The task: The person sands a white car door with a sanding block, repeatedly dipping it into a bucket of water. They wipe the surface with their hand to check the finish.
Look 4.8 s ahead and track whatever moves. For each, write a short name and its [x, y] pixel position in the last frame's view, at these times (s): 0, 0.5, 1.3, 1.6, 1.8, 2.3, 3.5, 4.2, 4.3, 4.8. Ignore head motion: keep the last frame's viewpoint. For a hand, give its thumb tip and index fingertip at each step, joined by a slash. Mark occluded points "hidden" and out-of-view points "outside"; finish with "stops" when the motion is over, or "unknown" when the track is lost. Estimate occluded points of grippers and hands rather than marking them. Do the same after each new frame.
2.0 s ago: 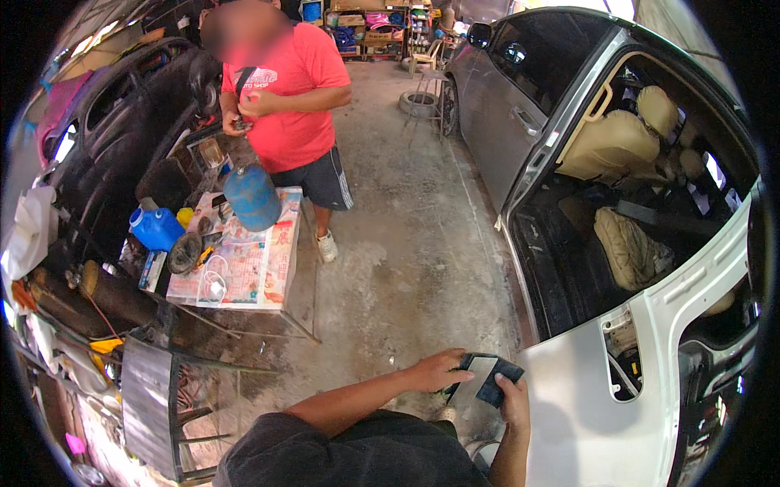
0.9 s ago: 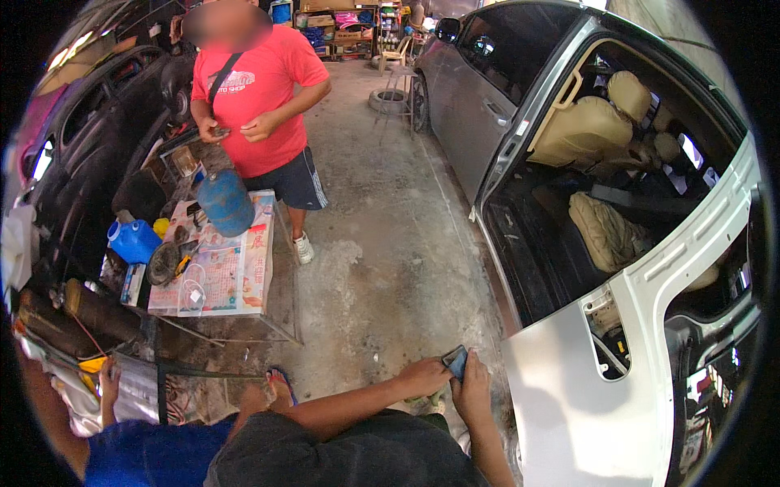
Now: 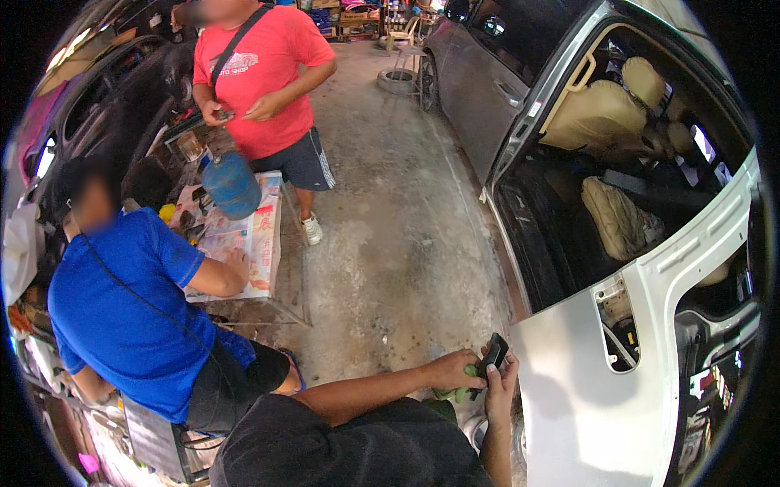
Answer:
black sanding block with sandpaper: [491, 360] [483, 368] [531, 444] [534, 474] [538, 476] [523, 457] hidden [487, 430] [488, 428] [505, 438]
yellow-green rag: [459, 387] [457, 390] [507, 430] [519, 463] [527, 470] [511, 464] hidden [497, 429] stops
left hand: [481, 387]/[480, 370] [474, 386]/[481, 373] [519, 428]/[520, 424] [522, 461]/[519, 453] [490, 466]/[489, 453] [407, 481]/[402, 479] [620, 353]/[620, 343] [621, 370]/[625, 350] [625, 372]/[627, 352] [634, 365]/[626, 352]
right hand: [490, 368]/[500, 348] [483, 374]/[496, 357] [541, 445]/[539, 433] [539, 476]/[541, 467] [543, 475]/[544, 467] [528, 454]/[528, 449] [478, 419]/[476, 420] [488, 430]/[489, 428] [486, 428]/[488, 427] [480, 426]/[482, 424]

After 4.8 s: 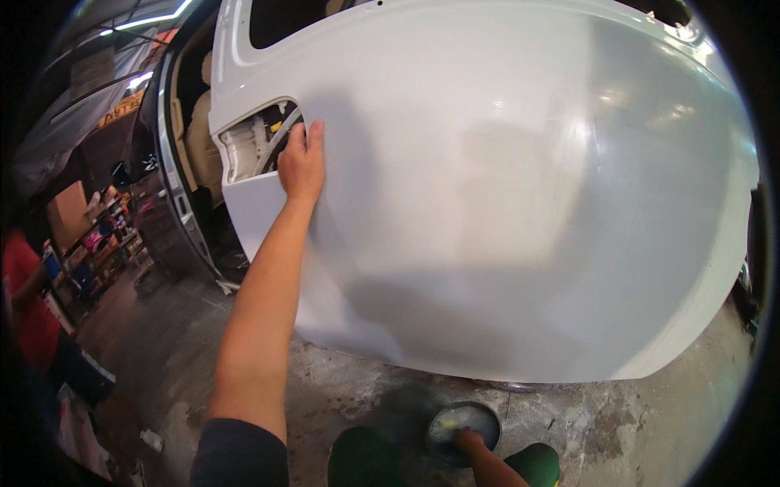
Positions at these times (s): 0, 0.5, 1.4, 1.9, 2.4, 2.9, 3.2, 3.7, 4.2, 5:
black sanding block with sandpaper: [473, 418] [494, 391] [589, 204] [665, 81] [679, 71] [572, 97] [633, 54] [555, 94] [659, 66] [649, 156]
left hand: [321, 121]/[313, 143] [318, 132]/[311, 136] [304, 135]/[298, 135] [306, 136]/[296, 132] [308, 136]/[301, 133] [299, 136]/[291, 134] [313, 134]/[309, 136] [300, 134]/[298, 140] [311, 130]/[309, 134] [304, 134]/[296, 131]
right hand: [456, 441]/[458, 436] [495, 408]/[488, 391] [614, 205]/[590, 191] [666, 125]/[652, 103] [672, 95]/[660, 65] [616, 103]/[592, 78] [643, 84]/[628, 55] [593, 104]/[569, 82] [662, 96]/[649, 70] [658, 189]/[644, 166]

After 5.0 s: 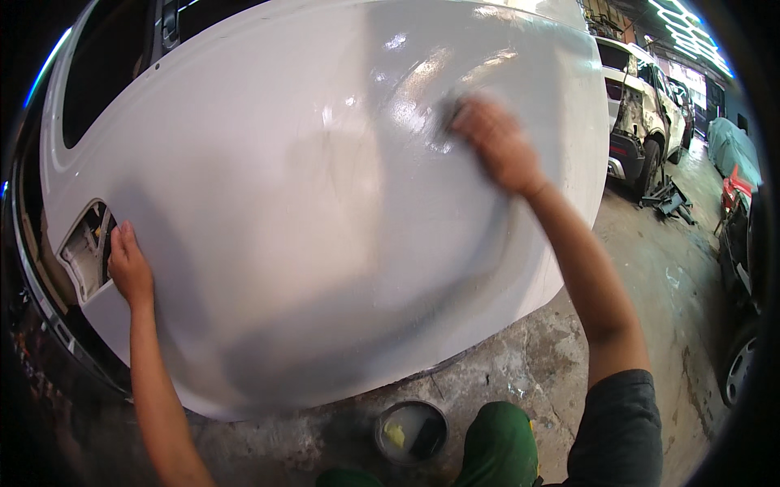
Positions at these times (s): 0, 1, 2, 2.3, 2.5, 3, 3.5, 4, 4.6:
black sanding block with sandpaper: [461, 118] [559, 103] [511, 157] [515, 153] [455, 181] [394, 240] [442, 181] [534, 132] [483, 167]
right hand: [481, 145]/[457, 130] [546, 119]/[548, 95] [499, 189]/[497, 165] [503, 191]/[495, 169] [475, 207]/[468, 184] [437, 222]/[410, 208] [477, 164]/[455, 148] [518, 169]/[506, 151] [491, 196]/[492, 172]

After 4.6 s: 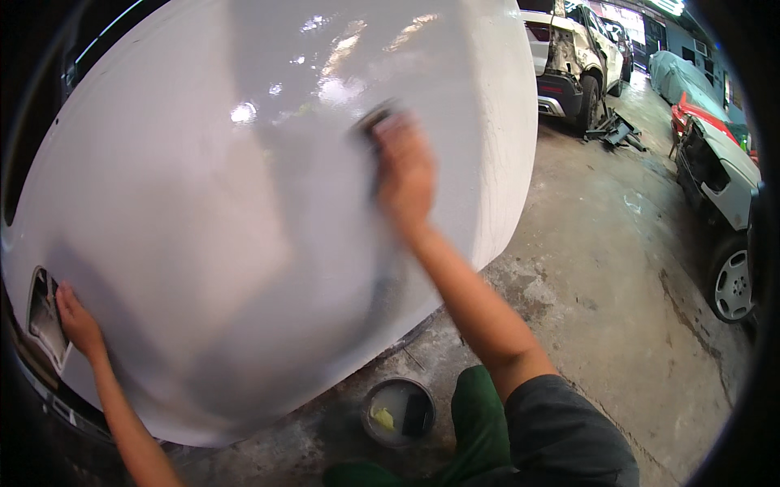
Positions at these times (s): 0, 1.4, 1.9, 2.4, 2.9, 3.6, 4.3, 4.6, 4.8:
black sanding block with sandpaper: [381, 125] [314, 219] [305, 111] outside [348, 329] [351, 417] [361, 404] [363, 405] [369, 401]
left hand: [66, 288]/[61, 281] [66, 309]/[60, 298] [65, 303]/[59, 297] [66, 300]/[60, 292] [84, 280]/[61, 258] [412, 137]/[411, 75] [410, 177]/[415, 119] [353, 220]/[356, 157] [324, 251]/[319, 189]
right hand: [398, 154]/[392, 128] [339, 189]/[303, 208] [341, 97]/[305, 94] [377, 26]/[357, 7] [372, 345]/[345, 335] [367, 427]/[344, 419] [371, 413]/[353, 402] [373, 414]/[356, 405] [379, 411]/[361, 404]

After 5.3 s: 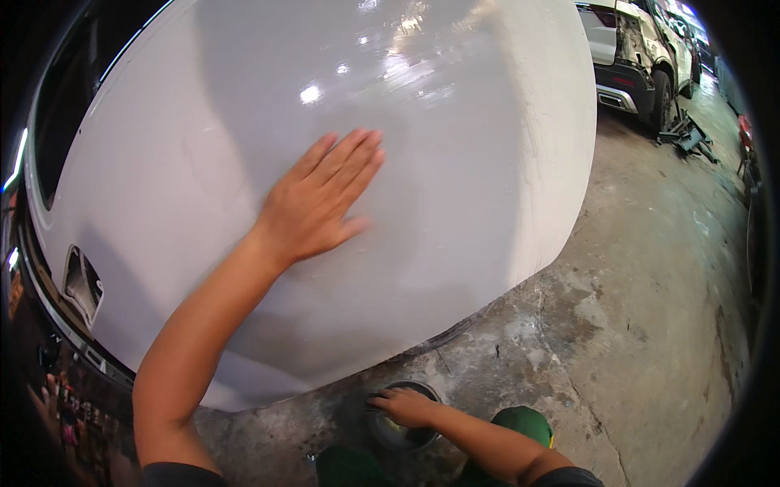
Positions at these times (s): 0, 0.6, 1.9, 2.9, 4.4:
left hand: [377, 220]/[379, 150] [413, 215]/[419, 149] [397, 88]/[369, 18] [383, 79]/[339, 20] [398, 310]/[383, 265]
right hand: [387, 411]/[371, 401] [374, 412]/[360, 398] [376, 416]/[362, 404] [374, 417]/[361, 404] [396, 417]/[394, 415]

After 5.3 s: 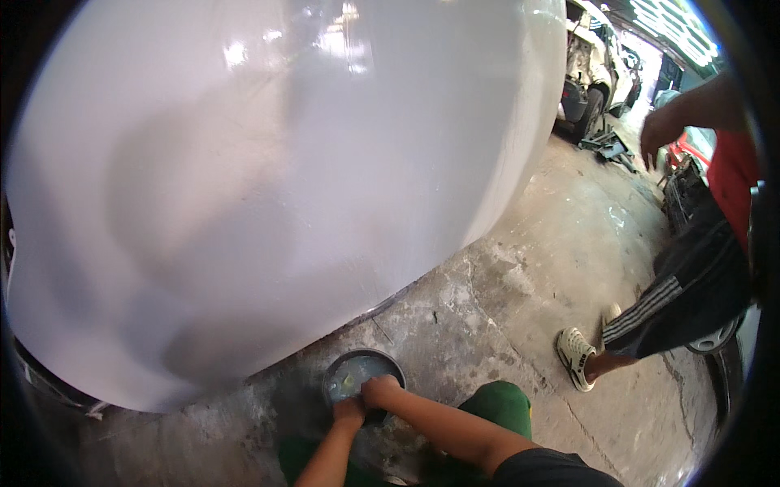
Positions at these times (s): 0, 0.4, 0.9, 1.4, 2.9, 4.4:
black sanding block with sandpaper: [337, 286] [339, 151] [268, 143] [412, 47] [417, 116] hidden
left hand: [363, 404]/[359, 402] [369, 396]/[362, 396] [368, 399]/[360, 399] [370, 399]/[361, 402] [371, 400]/[363, 400] [412, 166]/[409, 112]
right hand: [369, 396]/[369, 391] [358, 207]/[354, 156] [328, 128]/[293, 103] [428, 78]/[407, 52] [415, 146]/[423, 105] [410, 371]/[399, 367]

